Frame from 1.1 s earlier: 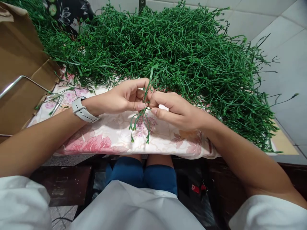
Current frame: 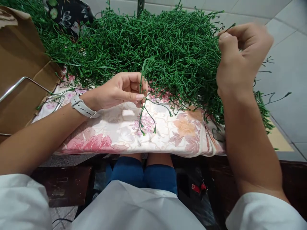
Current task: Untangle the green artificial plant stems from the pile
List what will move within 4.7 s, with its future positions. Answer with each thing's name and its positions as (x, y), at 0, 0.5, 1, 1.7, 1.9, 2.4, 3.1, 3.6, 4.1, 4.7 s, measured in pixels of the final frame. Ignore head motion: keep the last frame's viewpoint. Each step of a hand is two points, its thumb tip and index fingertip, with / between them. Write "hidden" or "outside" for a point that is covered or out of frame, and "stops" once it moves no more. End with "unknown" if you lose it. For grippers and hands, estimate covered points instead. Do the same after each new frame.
green branched artificial stem: (143, 95) (143, 94) (146, 99) (140, 92) (140, 89) (139, 81) (145, 91) (135, 65) (144, 79) (154, 105)
thin green sprig: hidden hidden hidden hidden hidden hidden (141, 121) (160, 110) hidden hidden
left hand: (148, 102)/(144, 93) (151, 99)/(146, 94) (151, 113)/(147, 106) (148, 97)/(143, 90) (148, 94)/(143, 87) (146, 85)/(140, 77) (157, 102)/(152, 96) (143, 83)/(139, 82) (148, 95)/(135, 104) (145, 113)/(137, 117)
right hand: (197, 41)/(197, 56) (170, 74)/(167, 85) (147, 117)/(153, 121) (192, 54)/(189, 73) (208, 44)/(212, 38) (156, 96)/(156, 98) (151, 111)/(149, 116) (158, 103)/(162, 107) (204, 39)/(192, 49) (158, 96)/(152, 90)

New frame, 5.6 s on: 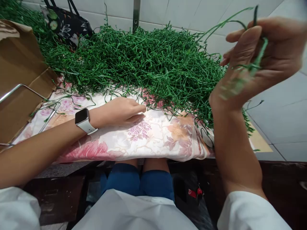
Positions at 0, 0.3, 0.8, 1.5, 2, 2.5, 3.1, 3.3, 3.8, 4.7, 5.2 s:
green branched artificial stem: (249, 45) (236, 49) (177, 94) (194, 78) (215, 65) (222, 59) (239, 39) (237, 43) (226, 32) outside (237, 56)
left hand: (141, 116)/(137, 115) (142, 108)/(144, 101) (143, 105)/(149, 82) (134, 94)/(133, 94) (132, 94)/(132, 94) (132, 95)/(131, 96) (136, 92)/(130, 96) (141, 89)/(132, 95) (140, 99)/(136, 96) (139, 98)/(135, 95) (138, 97)/(133, 97)
right hand: (255, 37)/(220, 47) (236, 39)/(227, 39) (164, 94)/(166, 88) (183, 79)/(186, 74) (212, 55)/(211, 58) (214, 50)/(215, 53) (235, 34)/(231, 42) (212, 46)/(211, 50) (191, 58)/(189, 58) outside (240, 77)/(225, 72)

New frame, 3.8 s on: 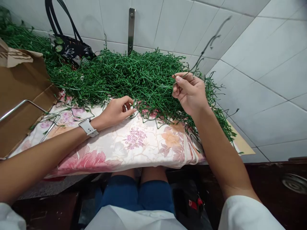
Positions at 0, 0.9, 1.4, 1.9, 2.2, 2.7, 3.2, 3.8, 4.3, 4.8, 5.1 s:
green branched artificial stem: (197, 63) (305, 19) (214, 74) hidden hidden hidden hidden hidden hidden hidden hidden
tangled bunch of green stems: hidden hidden hidden hidden hidden hidden (79, 88) (91, 43) (125, 16) (136, 27) (137, 63)
left hand: (135, 110)/(132, 107) (135, 110)/(131, 107) (134, 109)/(130, 109) (133, 111)/(131, 109) (128, 110)/(127, 113) (126, 111)/(133, 111) (126, 112)/(131, 110) (123, 108)/(128, 98) (121, 106)/(124, 97) (119, 87)/(104, 71) (109, 70)/(98, 62)
right hand: (174, 79)/(174, 78) (268, 32)/(269, 37) (219, 90)/(206, 86) (219, 90)/(209, 85) (224, 71)/(218, 64) (94, 83)/(95, 85) (71, 82)/(74, 84) (96, 31)/(98, 36) outside/(122, 13) (152, 16)/(145, 17) (138, 56)/(140, 56)

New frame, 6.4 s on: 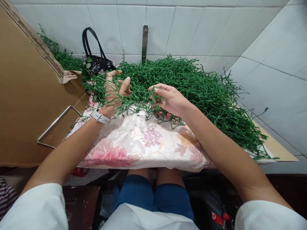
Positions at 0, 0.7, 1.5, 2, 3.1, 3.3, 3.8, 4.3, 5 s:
tangled bunch of green stems: (137, 99) (149, 97) (139, 107) (133, 112) (135, 117) (134, 117) (137, 122) (133, 116) (134, 122)
left hand: (132, 77)/(121, 73) (122, 74)/(121, 70) (139, 94)/(137, 97) (145, 98)/(135, 102) (156, 105)/(146, 108) (154, 100)/(146, 104) (148, 113)/(140, 118) (151, 99)/(144, 101) (153, 115)/(143, 117)
right hand: (151, 90)/(152, 89) (178, 64)/(164, 80) (146, 97)/(146, 99) (146, 94)/(151, 103) unknown

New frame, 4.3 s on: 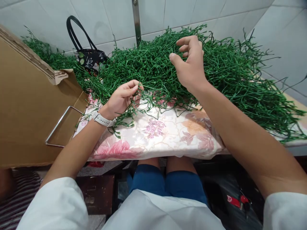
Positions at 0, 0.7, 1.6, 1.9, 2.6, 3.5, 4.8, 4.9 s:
tangled bunch of green stems: (129, 109) (129, 116) (128, 111) (127, 114) stops
left hand: (145, 86)/(139, 91) (147, 105)/(139, 108) (147, 92)/(140, 91) (149, 105)/(140, 101) (144, 94)/(142, 90) (147, 91)/(140, 94) (145, 88)/(138, 92) (144, 90)/(136, 95)
right hand: (148, 68)/(157, 80) (144, 104)/(154, 108) (139, 95)/(148, 97) (143, 106)/(147, 110) (162, 61)/(165, 56) (140, 101)/(150, 102) (141, 98)/(149, 100) (143, 98)/(150, 102)

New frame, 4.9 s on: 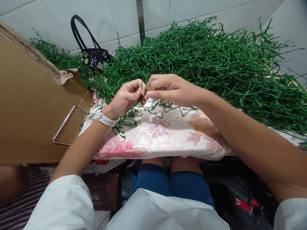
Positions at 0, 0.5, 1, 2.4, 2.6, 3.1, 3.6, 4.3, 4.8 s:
tangled bunch of green stems: (130, 112) (129, 112) (129, 111) (134, 115) (135, 118) (134, 112) (135, 112) (126, 105) (130, 108)
left hand: (149, 88)/(140, 94) (145, 75)/(144, 83) (145, 76)/(147, 79) (150, 87)/(141, 97) (151, 92)/(142, 103) (146, 82)/(142, 90) (151, 85)/(142, 94) (128, 62)/(129, 79) (142, 73)/(141, 79)
right hand: (147, 97)/(155, 101) (158, 68)/(170, 65) (144, 96)/(148, 98) (163, 79)/(165, 78) (189, 59)/(194, 55) (183, 52)/(183, 54) (143, 96)/(153, 97) (161, 61)/(164, 73) (147, 81)/(153, 83)

